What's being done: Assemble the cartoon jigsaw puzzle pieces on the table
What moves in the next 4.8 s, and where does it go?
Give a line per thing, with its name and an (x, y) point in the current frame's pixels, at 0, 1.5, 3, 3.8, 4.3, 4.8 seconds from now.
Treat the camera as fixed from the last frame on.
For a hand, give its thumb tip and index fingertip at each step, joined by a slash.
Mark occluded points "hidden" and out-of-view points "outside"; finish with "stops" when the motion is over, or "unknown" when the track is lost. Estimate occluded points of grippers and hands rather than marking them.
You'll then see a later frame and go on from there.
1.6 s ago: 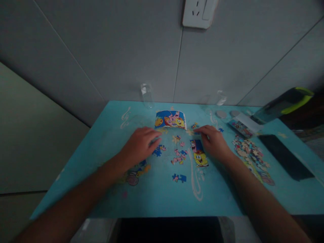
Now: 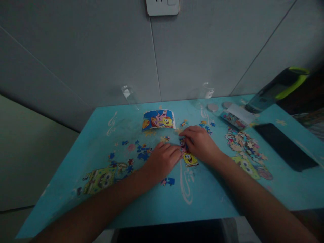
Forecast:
left hand: (181, 155)/(180, 155) (182, 158)/(184, 154) (166, 167)/(166, 167) (170, 170)/(175, 160) (164, 162)/(171, 157) (150, 148)/(155, 146)

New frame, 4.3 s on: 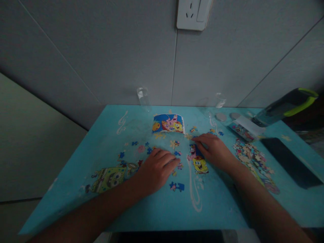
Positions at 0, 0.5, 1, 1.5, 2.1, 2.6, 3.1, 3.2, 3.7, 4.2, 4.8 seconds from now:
left hand: (174, 167)/(181, 162) (161, 151)/(165, 149) (157, 149)/(160, 145) (164, 156)/(164, 155) (165, 158)/(164, 159) (168, 162)/(163, 164) (177, 181)/(173, 171) (176, 180)/(173, 172) (176, 178)/(173, 172) (176, 177)/(175, 172) (176, 175)/(179, 168)
right hand: (198, 144)/(191, 141) (196, 145)/(189, 144) (195, 148)/(188, 146) (194, 148)/(188, 146) (190, 154)/(183, 150) (191, 152)/(185, 149) (199, 141)/(193, 137) (199, 142)/(193, 138) (198, 142)/(192, 138) stops

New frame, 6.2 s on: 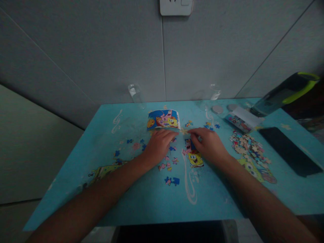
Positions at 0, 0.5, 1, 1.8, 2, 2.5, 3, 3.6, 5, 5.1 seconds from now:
yellow and dark multicolored puzzle piece: (174, 139) (174, 139) (174, 138) (177, 140) (177, 140) (183, 142) (183, 145) (184, 148) (185, 142) (184, 140)
left hand: (170, 139)/(179, 134) (173, 141)/(177, 136) (175, 142)/(177, 136) (177, 142)/(178, 139) (177, 142)/(178, 138) (181, 146)/(184, 141) (182, 149)/(180, 146) (184, 159)/(186, 155) (184, 158)/(184, 157) (184, 158)/(184, 157)
right hand: (193, 135)/(187, 133) (193, 136)/(187, 133) (193, 136)/(186, 133) (191, 137)/(187, 135) (192, 137)/(187, 135) (184, 142)/(180, 142) (188, 145)/(185, 146) (189, 147)/(185, 148) (187, 141)/(187, 143) (186, 139)/(187, 141)

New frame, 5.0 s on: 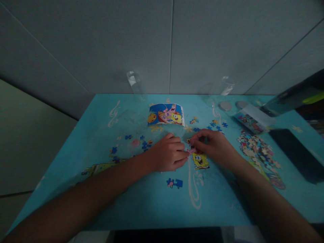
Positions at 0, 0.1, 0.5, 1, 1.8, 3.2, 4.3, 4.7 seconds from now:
left hand: (188, 159)/(188, 157) (188, 159)/(187, 157) (189, 154)/(182, 158) (174, 133)/(174, 142) (147, 133)/(144, 137) (157, 143)/(154, 144) stops
right hand: (192, 140)/(192, 142) (191, 137)/(191, 140) (190, 136)/(187, 137) (194, 135)/(190, 135) (194, 135)/(190, 135) (193, 136)/(191, 136) (192, 138)/(189, 137) (219, 120)/(214, 120)

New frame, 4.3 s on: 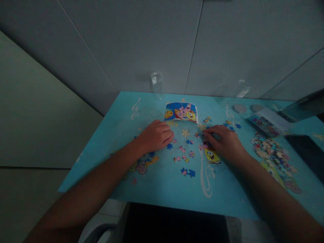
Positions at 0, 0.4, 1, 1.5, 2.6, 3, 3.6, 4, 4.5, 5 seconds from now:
left hand: (174, 136)/(170, 137) (172, 136)/(171, 137) (170, 140)/(172, 138) (171, 139)/(174, 138) (169, 134)/(170, 134) (169, 133)/(170, 132) (142, 110)/(142, 112) (142, 111)/(142, 114) (146, 113)/(144, 117) (141, 120)/(142, 122)
right hand: (206, 134)/(203, 134) (234, 119)/(228, 119) (250, 125)/(245, 125) (237, 128)/(235, 130) (246, 126)/(241, 126) (238, 128)/(237, 127) (238, 128)/(239, 128) stops

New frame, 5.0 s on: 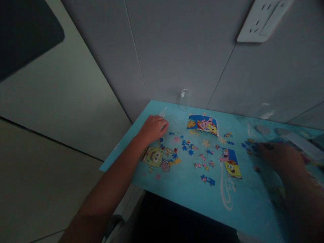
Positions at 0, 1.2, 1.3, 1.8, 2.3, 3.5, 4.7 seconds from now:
dark red puzzle piece: (176, 151) (179, 151) (178, 151) (180, 149) (180, 149) (221, 152) (216, 140)
left hand: (168, 126)/(168, 128) (178, 152)/(179, 152) (178, 152)/(179, 152) (180, 153)/(177, 150) (180, 153)/(178, 149) (223, 153)/(224, 153) (217, 138)/(218, 137)
right hand: (257, 147)/(261, 147) (247, 144)/(244, 146) (245, 144)/(242, 146) (241, 146)/(240, 148) (240, 146)/(240, 148) (234, 146)/(232, 151) (233, 146)/(230, 150)

